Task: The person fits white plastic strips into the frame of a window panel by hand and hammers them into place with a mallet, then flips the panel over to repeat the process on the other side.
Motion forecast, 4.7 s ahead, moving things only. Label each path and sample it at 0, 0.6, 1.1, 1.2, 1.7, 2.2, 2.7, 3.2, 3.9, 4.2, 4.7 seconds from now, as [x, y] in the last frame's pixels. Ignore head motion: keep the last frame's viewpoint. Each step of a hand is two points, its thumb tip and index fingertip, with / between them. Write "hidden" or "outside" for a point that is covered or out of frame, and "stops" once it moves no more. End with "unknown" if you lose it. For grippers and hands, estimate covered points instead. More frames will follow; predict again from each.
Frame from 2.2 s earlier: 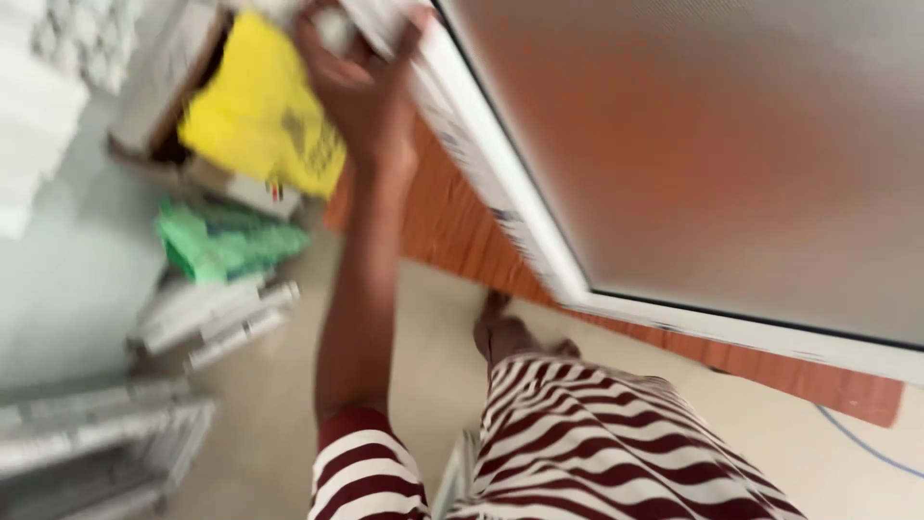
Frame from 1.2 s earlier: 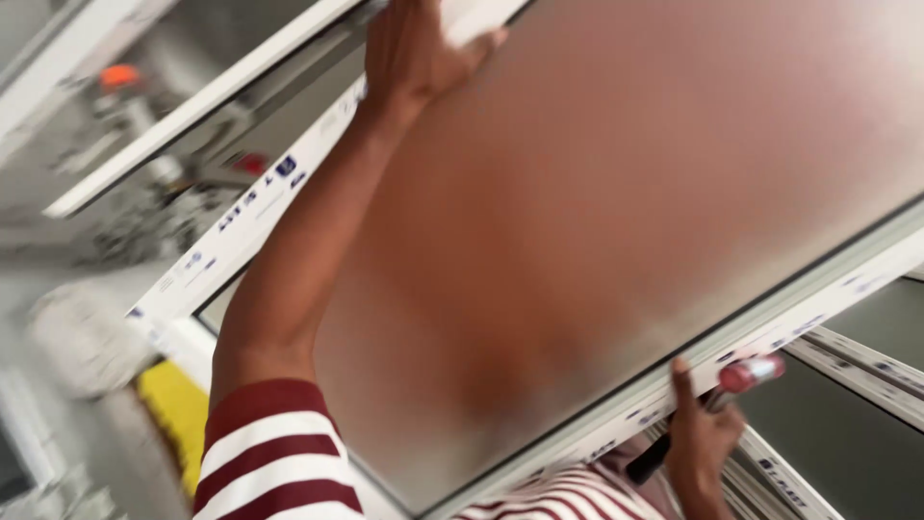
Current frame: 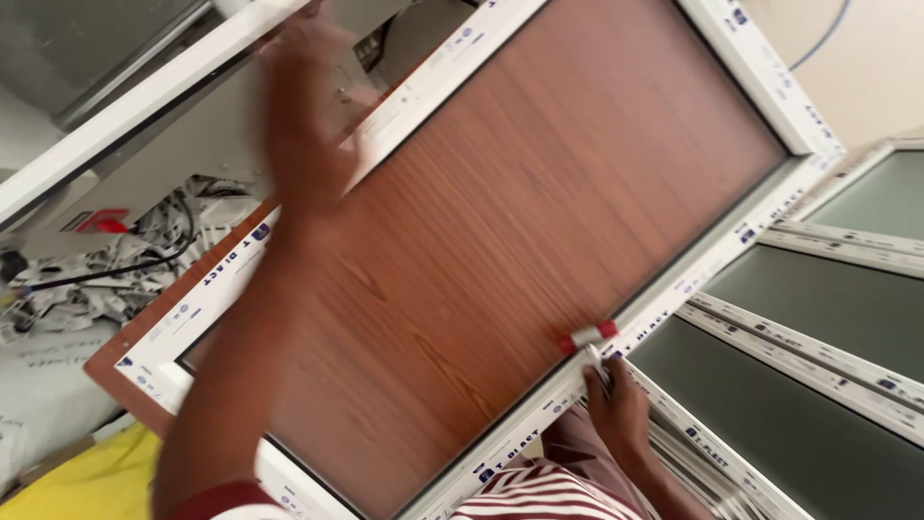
white-framed frosted window panel: [484, 253] [424, 256] stops
red-tipped mallet with black handle: [603, 376] [512, 245] [455, 219] [455, 219] [455, 219] [455, 219] [455, 219] [455, 219] [455, 219] [455, 219] [417, 232]
long white plastic strip: [152, 94] outside [225, 370] [267, 417] [421, 500] [495, 444] [499, 438] [520, 372] [526, 312] [536, 303] [543, 317]
left hand: [366, 98]/[324, 36] [293, 103]/[263, 80] [169, 311]/[133, 295] [238, 345]/[203, 336] outside outside outside outside outside outside [553, 350]/[498, 331]
right hand: [589, 368]/[601, 369] [513, 251]/[506, 235] [506, 243]/[495, 223] [493, 318]/[470, 272] [574, 341]/[529, 326] [610, 292]/[577, 287] [611, 310]/[579, 308] [632, 271]/[601, 246] [640, 234]/[670, 196] [645, 230]/[659, 191] [501, 250]/[488, 199]

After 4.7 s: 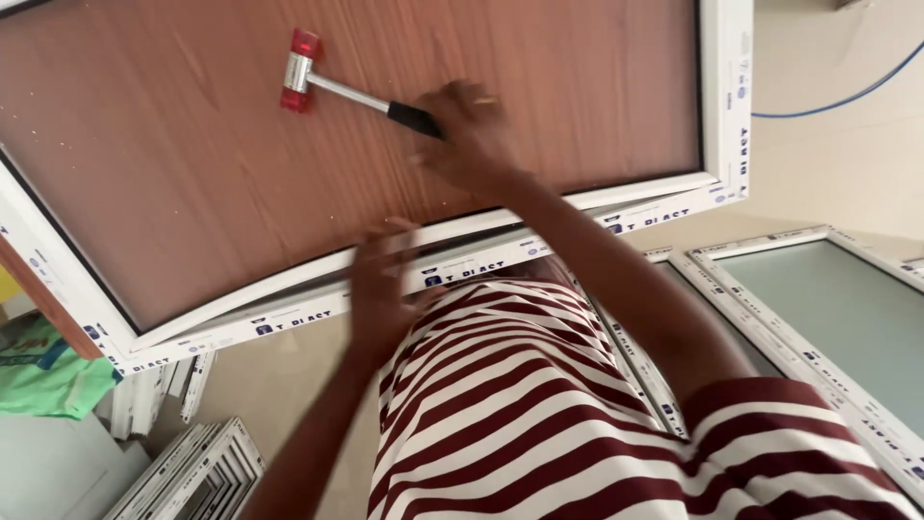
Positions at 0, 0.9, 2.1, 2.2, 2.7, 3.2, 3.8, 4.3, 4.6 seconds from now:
red-tipped mallet with black handle: [372, 101] [741, 159] [660, 176] [661, 180] [663, 157] [642, 141] [508, 191] [449, 222] [439, 204]
long white plastic strip: [419, 237] [403, 249] [384, 245] [385, 250] [382, 257] [380, 257] [369, 272] [350, 279] [360, 292]
left hand: [418, 274]/[374, 227] [434, 279]/[436, 235] [431, 275]/[423, 230] [425, 283]/[408, 233] [359, 297]/[343, 256] [361, 297]/[348, 259] [356, 299]/[346, 265] [354, 304]/[334, 273] [340, 323]/[269, 308]
right hand: [422, 156]/[434, 97] [763, 215]/[769, 173] [686, 236]/[669, 195] [693, 234]/[675, 195] [693, 225]/[681, 188] [662, 216]/[654, 176] [519, 274]/[499, 238] [435, 282]/[417, 247] [424, 300]/[405, 266]

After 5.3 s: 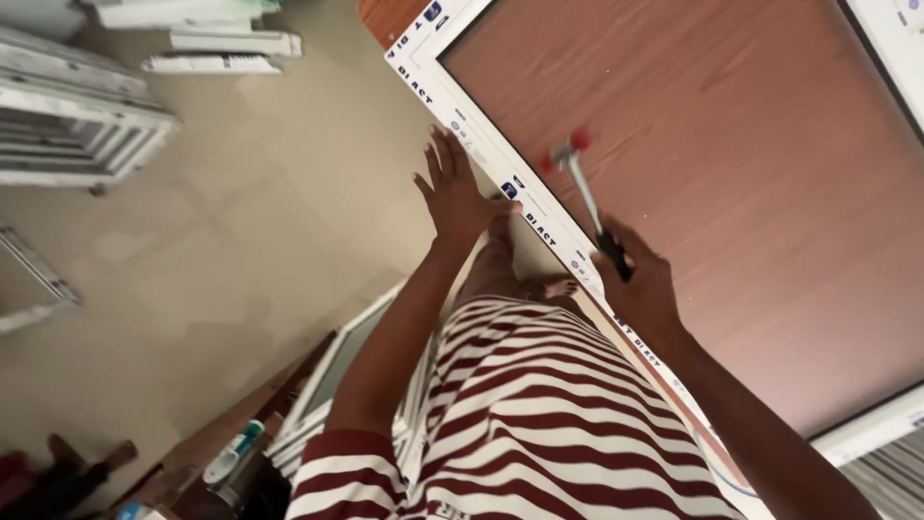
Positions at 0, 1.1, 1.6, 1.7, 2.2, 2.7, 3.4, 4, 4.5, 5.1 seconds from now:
red-tipped mallet with black handle: [591, 208] [577, 136] [592, 231] [604, 235] [636, 197] [645, 144] [586, 187] [616, 251] [662, 288] [911, 385]
left hand: [525, 208]/[441, 130] [519, 209]/[446, 126] [523, 200]/[445, 116] [522, 203]/[444, 118] [520, 199]/[440, 117] [519, 195]/[439, 111] [520, 192]/[443, 103] [524, 193]/[443, 107] [527, 195]/[443, 108] [580, 239]/[595, 182]
right hand: [587, 256]/[595, 218] [559, 202]/[570, 161] [612, 265]/[621, 231] [609, 280]/[613, 242] [616, 258]/[629, 218] [619, 203]/[642, 167] [588, 230]/[594, 191] [642, 284]/[656, 251] [657, 332]/[664, 297] [861, 426]/[910, 411]

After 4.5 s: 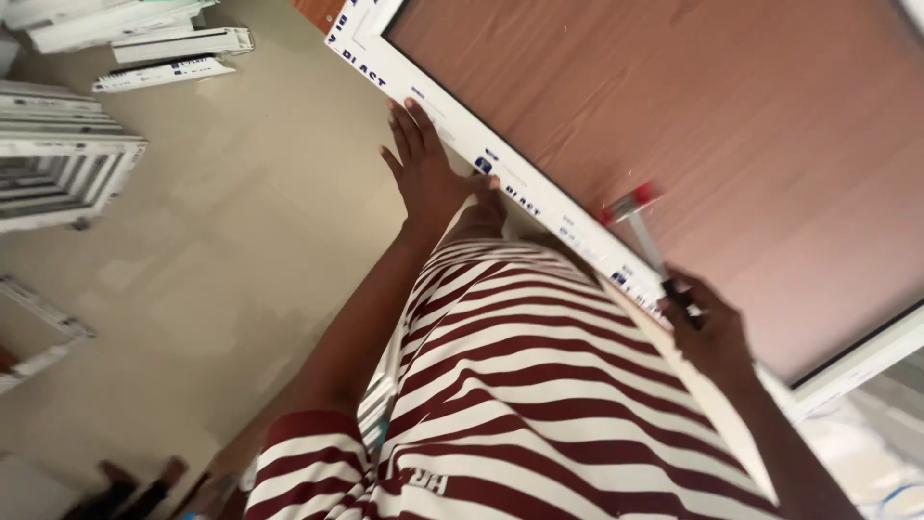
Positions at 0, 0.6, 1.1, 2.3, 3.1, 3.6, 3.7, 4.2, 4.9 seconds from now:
white-framed frosted window panel: [679, 144] [679, 144] [679, 144] [727, 131] [585, 14] outside outside outside outside
red-tipped mallet with black handle: [654, 260] [921, 327] [861, 400] [815, 374] [552, 120] [408, 39] [389, 40] outside outside
long white plastic strip: [570, 209] [570, 209] [570, 209] [625, 222] [507, 181] [521, 164] [521, 164] [521, 164] outside
left hand: [505, 182]/[405, 103] [565, 220]/[572, 160] [646, 265]/[666, 196] [626, 225]/[639, 169] [336, 65]/[268, 0] [355, 97]/[348, 48] [349, 89]/[343, 45] outside outside
right hand: [654, 306]/[657, 269] [873, 376]/[922, 354] [821, 435]/[848, 412] [768, 386]/[803, 386] [540, 152]/[575, 116] [424, 85]/[434, 35] [410, 80]/[409, 26] outside outside

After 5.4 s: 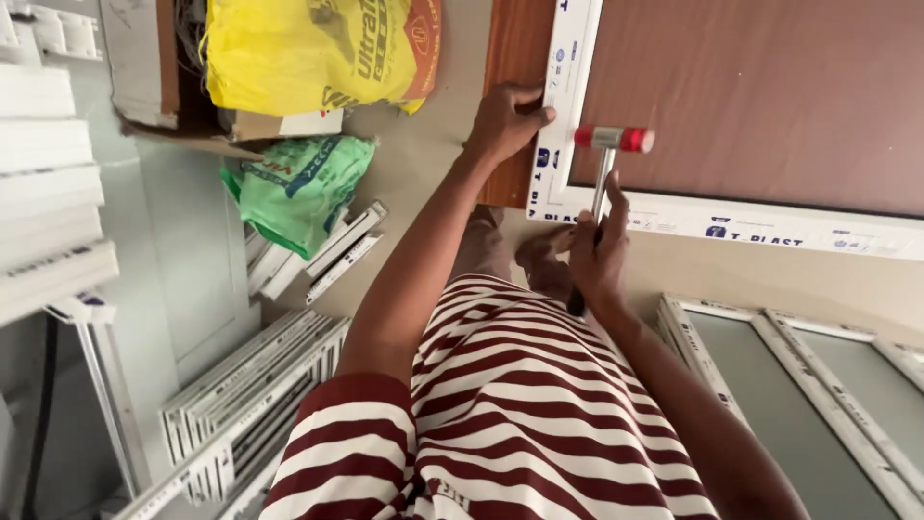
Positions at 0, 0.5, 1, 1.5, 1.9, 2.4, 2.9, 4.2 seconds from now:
white-framed frosted window panel: [751, 108] [751, 108] [751, 108] [751, 108] [751, 108] [751, 108] [751, 108] [830, 94]
red-tipped mallet with black handle: [598, 205] [609, 184] [651, 114] [588, 189] [580, 248] [589, 273] [563, 266] [501, 144]
long white plastic strip: [765, 209] [765, 209] [765, 209] [765, 209] [765, 209] [765, 209] [765, 209] [868, 227]
left hand: [553, 118]/[546, 91] [555, 132]/[551, 114] [551, 139]/[541, 119] [549, 142]/[538, 121] [546, 134]/[544, 121] [547, 139]/[535, 118] [545, 131]/[536, 110] [512, 125]/[511, 90]
right hand: [604, 212]/[634, 180] [591, 188]/[619, 149] [635, 134]/[666, 84] [595, 199]/[628, 154] [574, 257]/[601, 224] [570, 280]/[596, 250] [554, 287]/[564, 250] [529, 200]/[538, 165]

